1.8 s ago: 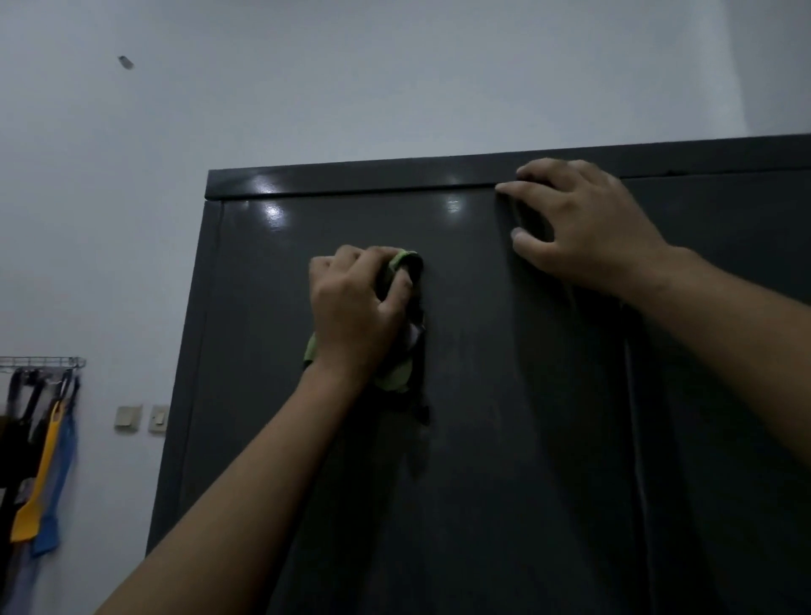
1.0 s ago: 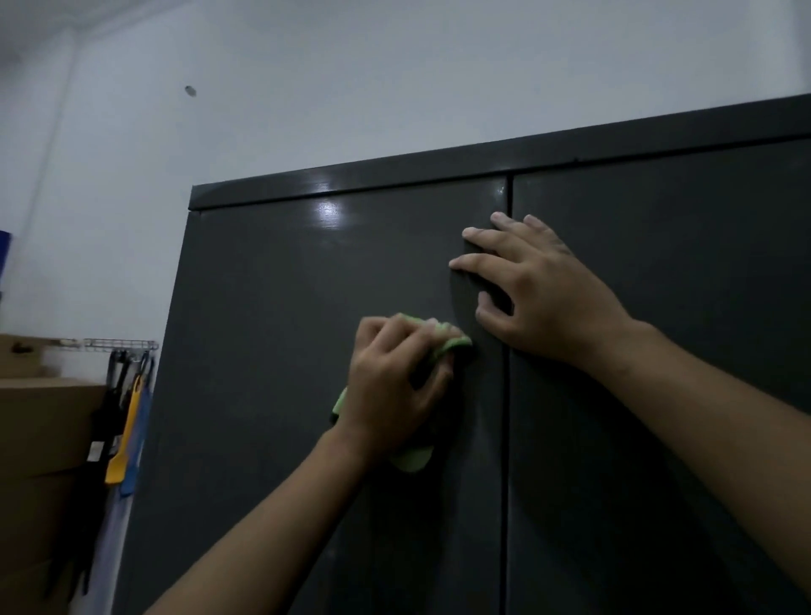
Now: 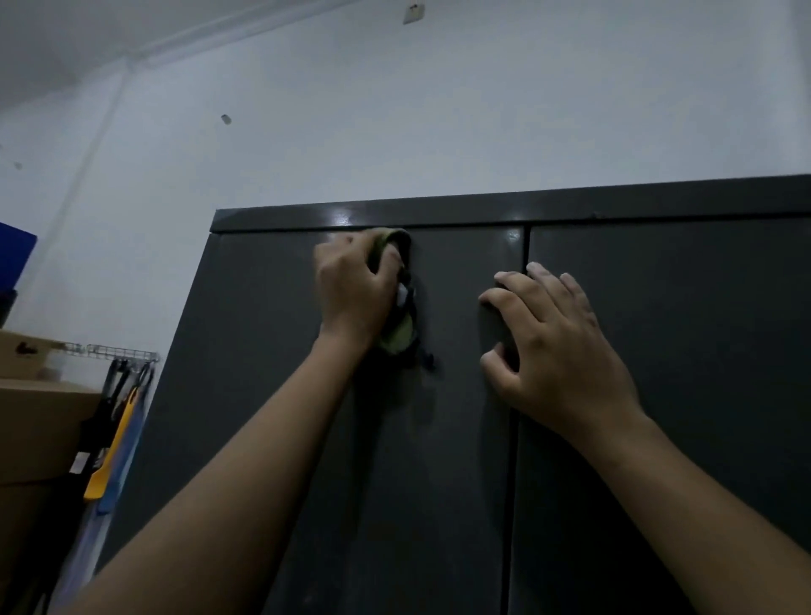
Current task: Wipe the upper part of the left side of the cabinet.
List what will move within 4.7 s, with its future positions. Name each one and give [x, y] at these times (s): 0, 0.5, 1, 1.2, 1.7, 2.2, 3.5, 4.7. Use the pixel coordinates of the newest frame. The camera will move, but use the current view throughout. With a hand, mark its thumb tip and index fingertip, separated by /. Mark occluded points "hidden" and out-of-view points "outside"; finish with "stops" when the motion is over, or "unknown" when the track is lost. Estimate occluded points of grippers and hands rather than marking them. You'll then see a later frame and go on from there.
green and black cleaning cloth: [394, 294] [384, 384] [484, 374] [475, 436] [556, 399] [370, 558] [217, 532] [161, 476]
left hand: [386, 247]/[382, 243] [412, 344]/[417, 331] [541, 342]/[548, 326] [551, 435]/[578, 404] [550, 395]/[549, 333] [267, 416]/[289, 363] [172, 429]/[188, 361] [110, 443]/[145, 418]
right hand: [499, 349]/[490, 300] [521, 353]/[561, 285] [613, 444]/[576, 386] [594, 464]/[569, 406] [532, 438]/[594, 344] [350, 585]/[335, 527] [214, 516]/[198, 479] [156, 474]/[154, 431]

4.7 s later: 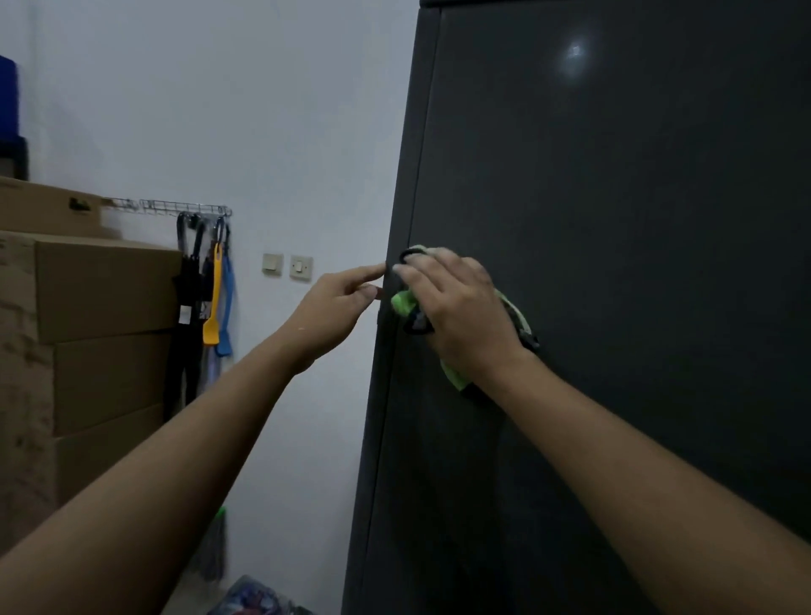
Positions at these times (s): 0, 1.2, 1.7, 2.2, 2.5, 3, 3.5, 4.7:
green and black cleaning cloth: [433, 314] [680, 458] [753, 487] [675, 458] [573, 574] [517, 387] [458, 481] [431, 408]
left hand: [371, 283]/[391, 259] [468, 344]/[456, 283] [469, 348]/[452, 292] [470, 355]/[453, 297] [441, 376]/[441, 322] [391, 395]/[410, 319] [359, 389]/[372, 360] [353, 403]/[373, 393]
right hand: [430, 313]/[408, 271] [662, 438]/[633, 408] [755, 464]/[723, 428] [676, 435]/[651, 398] [550, 603]/[519, 568] [484, 404]/[493, 319] [452, 497]/[398, 481] [414, 418]/[377, 397]

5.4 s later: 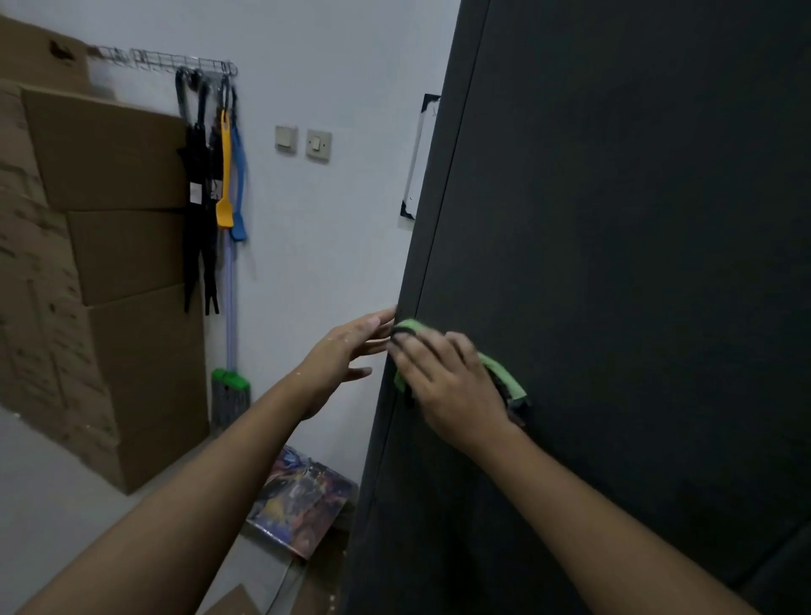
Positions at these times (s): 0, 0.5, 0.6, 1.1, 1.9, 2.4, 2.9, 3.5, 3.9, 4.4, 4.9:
green and black cleaning cloth: [444, 368] [471, 400] [496, 411] [628, 443] [707, 552] outside outside outside outside outside outside
left hand: [377, 316]/[399, 305] [408, 356]/[401, 310] [432, 387]/[402, 323] [493, 401]/[442, 339] [649, 528]/[686, 454] outside outside outside outside outside outside
right hand: [425, 381]/[398, 340] [470, 411]/[446, 376] [496, 418]/[472, 385] [648, 437]/[624, 399] [709, 560]/[676, 534] outside outside outside outside outside outside

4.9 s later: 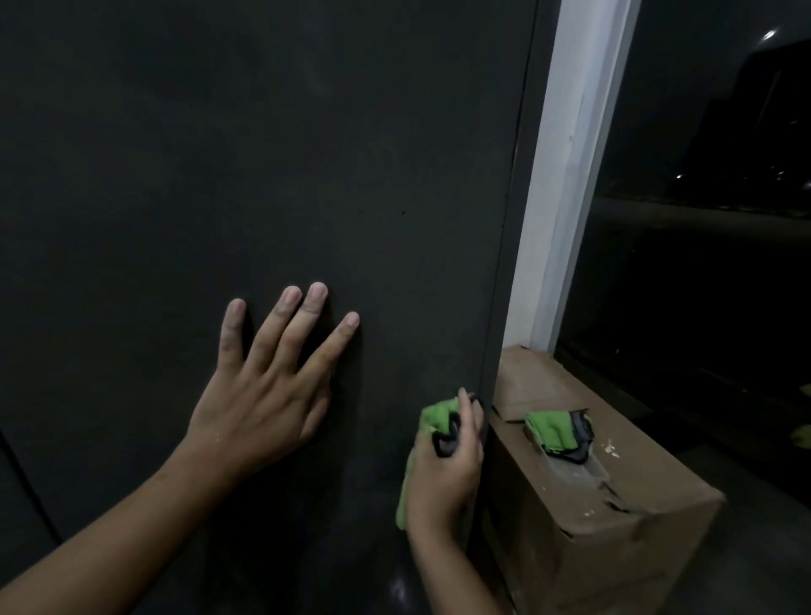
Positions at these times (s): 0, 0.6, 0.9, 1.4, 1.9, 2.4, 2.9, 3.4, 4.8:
green and black cleaning cloth: [438, 437] [463, 351] [232, 339] [136, 334] outside outside outside outside outside
left hand: [318, 371]/[340, 310] [192, 447]/[238, 365] [66, 427]/[126, 331] outside outside outside outside outside outside
right hand: [420, 429]/[460, 385] [448, 345]/[506, 309] [195, 369]/[225, 272] [146, 332]/[146, 229] outside outside outside outside outside

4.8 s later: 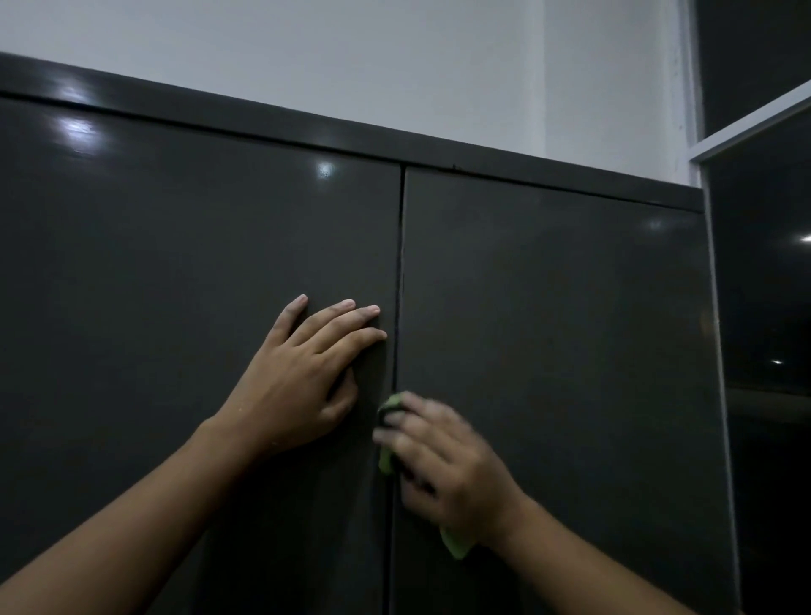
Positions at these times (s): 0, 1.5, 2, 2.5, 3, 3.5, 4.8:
green and black cleaning cloth: [412, 463] [470, 229] [379, 292] [255, 403] [110, 438] [23, 298] outside
left hand: [351, 379]/[378, 330] [412, 323]/[427, 269] [160, 307]/[177, 239] outside outside outside outside
right hand: [398, 468]/[381, 430] [462, 210]/[455, 170] [371, 275]/[360, 237] [252, 407]/[221, 377] [105, 452]/[73, 404] [4, 270]/[1, 221] outside

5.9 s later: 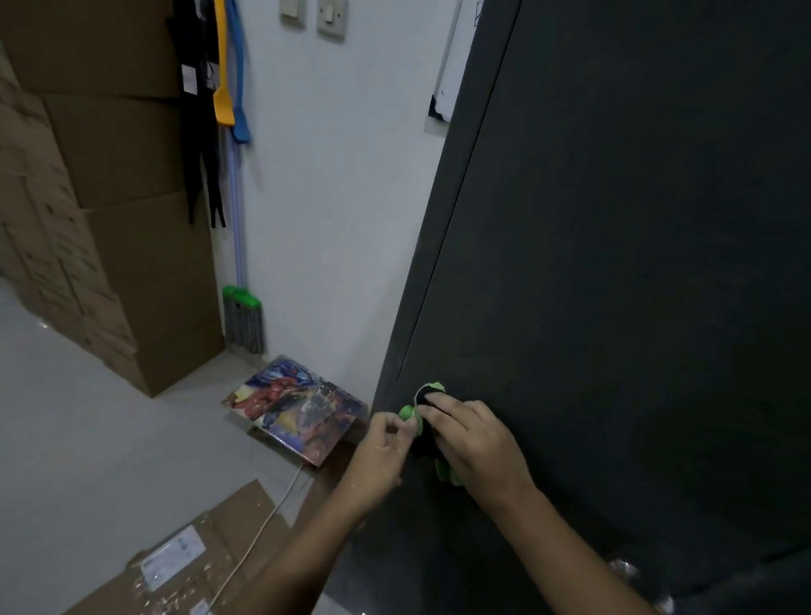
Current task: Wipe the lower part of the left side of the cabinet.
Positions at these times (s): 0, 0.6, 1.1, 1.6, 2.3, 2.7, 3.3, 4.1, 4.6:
green and black cleaning cloth: [428, 418] [401, 410] [393, 408] [418, 375] [396, 385] [398, 424] [405, 417] [421, 434] [404, 452]
left hand: [415, 418]/[411, 429] [389, 397]/[367, 395] [376, 391]/[361, 392] [414, 360]/[396, 353] [402, 393]/[400, 368] [390, 426]/[388, 399] [401, 423]/[391, 393] [430, 441]/[417, 416] [398, 449]/[390, 436]
right hand: [441, 429]/[423, 406] [499, 428]/[480, 422] [506, 418]/[488, 401] [501, 415]/[485, 386] [492, 404]/[479, 380] [489, 401]/[463, 359] [488, 399]/[463, 359] [489, 397]/[461, 359] [492, 413]/[464, 373]

